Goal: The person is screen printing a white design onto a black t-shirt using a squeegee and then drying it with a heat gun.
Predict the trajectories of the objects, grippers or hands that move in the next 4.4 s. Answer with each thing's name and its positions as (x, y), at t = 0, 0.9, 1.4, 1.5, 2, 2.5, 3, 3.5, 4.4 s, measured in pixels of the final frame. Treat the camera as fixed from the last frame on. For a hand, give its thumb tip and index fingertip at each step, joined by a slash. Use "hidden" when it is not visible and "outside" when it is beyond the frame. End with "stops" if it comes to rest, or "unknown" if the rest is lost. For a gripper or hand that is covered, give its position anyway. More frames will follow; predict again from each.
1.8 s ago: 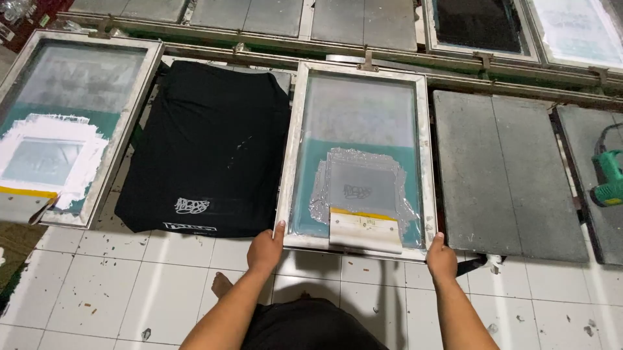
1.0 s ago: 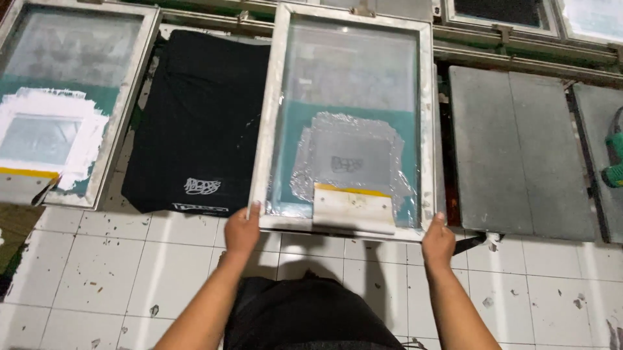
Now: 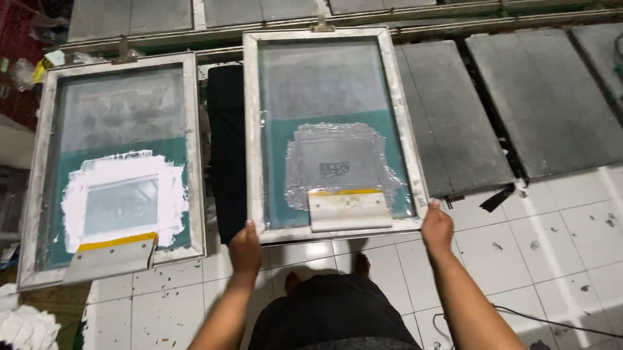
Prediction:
aluminium screen frame with grey ink: (328, 128) (433, 121) (427, 109) (427, 112) (426, 113) (429, 115) stops
left hand: (248, 222)/(261, 240) (385, 205)/(386, 227) (385, 197)/(390, 217) (384, 196)/(389, 217) (391, 195)/(395, 216) (405, 194)/(399, 219) (339, 249)/(324, 273) (219, 335)/(211, 345) (5, 266)/(28, 269)
right hand: (437, 201)/(422, 218) (555, 173)/(555, 199) (542, 169)/(524, 186) (540, 169)/(523, 186) (538, 168)/(521, 186) (550, 168)/(522, 181) (457, 224)/(457, 239) (311, 257)/(326, 268) (194, 218)/(200, 233)

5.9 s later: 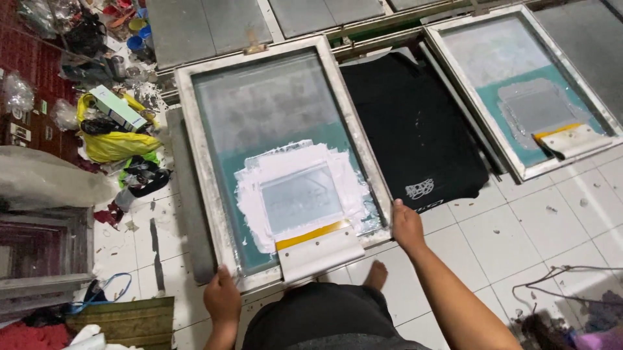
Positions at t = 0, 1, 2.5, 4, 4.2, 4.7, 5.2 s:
aluminium screen frame with white ink: (278, 156) (403, 134) (391, 130) (395, 131) (395, 134) (392, 133) (389, 132)
left hand: (221, 267)/(232, 293) (362, 227)/(369, 254) (350, 225)/(365, 244) (361, 237)/(379, 254) (357, 238)/(371, 256) (352, 237)/(368, 255) (361, 235)/(373, 250)
right hand: (399, 200)/(398, 223) (520, 170)/(520, 195) (497, 164)/(491, 163) (500, 174)/(495, 156) (503, 172)/(496, 159) (498, 172)/(493, 157) (494, 194)/(492, 174)

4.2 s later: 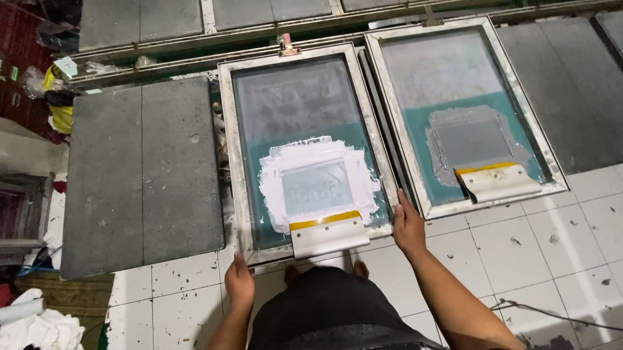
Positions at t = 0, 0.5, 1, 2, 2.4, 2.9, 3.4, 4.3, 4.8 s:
left hand: (236, 254)/(249, 274) (234, 252)/(252, 272) (239, 252)/(256, 268) (258, 208)/(239, 193) (250, 187)/(238, 182) (244, 190)/(236, 182) (249, 189)/(238, 182) (250, 191)/(238, 186) (253, 198)/(238, 189)
right hand: (398, 206)/(399, 190) (393, 206)/(399, 187) (375, 231)/(379, 208) (375, 171)/(384, 155) (371, 162)/(377, 150) (372, 162)/(378, 151) (371, 136)/(373, 132) (340, 96)/(346, 83) (338, 96)/(346, 86)

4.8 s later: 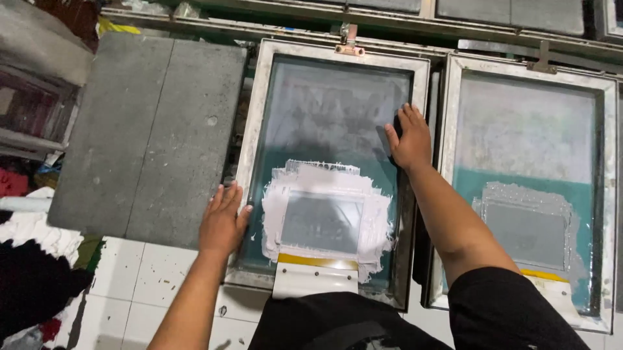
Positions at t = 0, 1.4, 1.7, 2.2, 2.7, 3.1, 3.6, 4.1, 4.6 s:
metal squeegee with yellow blade: (316, 276) (314, 270) (314, 269) (316, 270) (317, 271) (316, 269) (317, 240) (320, 231) (327, 208)
left hand: (250, 208)/(240, 190) (278, 264)/(270, 237) (278, 262)/(270, 236) (287, 281)/(278, 248) (287, 286)/(291, 275) (285, 285)/(290, 271) (276, 247)/(264, 222) (256, 259)/(235, 237) (256, 259)/(236, 238)
right hand: (385, 123)/(400, 110) (318, 288)/(312, 265) (314, 284)/(307, 259) (329, 287)/(324, 268) (340, 286)/(338, 279) (339, 290)/(344, 281) (321, 249)/(324, 237) (321, 242)/(328, 228) (328, 216)/(337, 205)

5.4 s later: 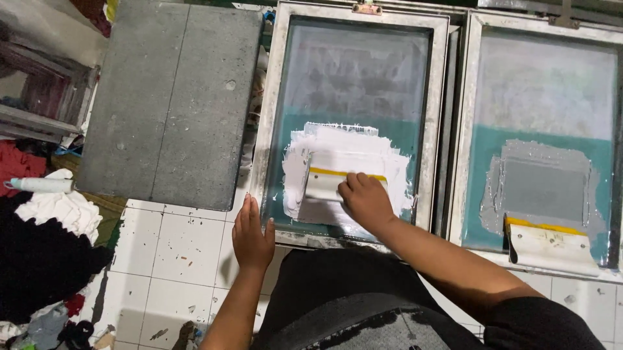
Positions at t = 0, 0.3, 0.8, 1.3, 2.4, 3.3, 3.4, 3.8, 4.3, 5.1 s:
metal squeegee with yellow blade: (344, 187) (342, 208) (339, 181) (342, 150) (337, 190) (329, 171) (332, 185) (349, 185) (355, 192) (343, 184)
right hand: (343, 198)/(346, 189) (350, 215)/(348, 210) (343, 187)/(350, 178) (349, 162)/(355, 152) (340, 197)/(343, 181) (325, 182)/(327, 176) (329, 194)/(333, 189) (351, 189)/(353, 179) (353, 205)/(355, 199) (341, 196)/(342, 191)

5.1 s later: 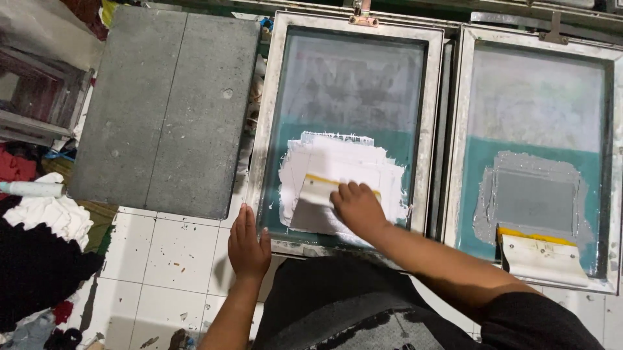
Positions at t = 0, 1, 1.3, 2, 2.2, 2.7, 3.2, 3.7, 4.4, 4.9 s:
metal squeegee with yellow blade: (339, 192) (334, 215) (334, 201) (334, 158) (332, 175) (343, 221) (346, 158) (346, 173) (328, 157) (334, 203)
right hand: (337, 205)/(339, 200) (336, 221)/(337, 218) (338, 208)/(341, 196) (338, 166)/(343, 156) (329, 182)/(332, 177) (348, 227)/(351, 218) (352, 165)/(357, 153) (347, 186)/(352, 180) (334, 168)/(339, 161) (340, 210)/(340, 196)

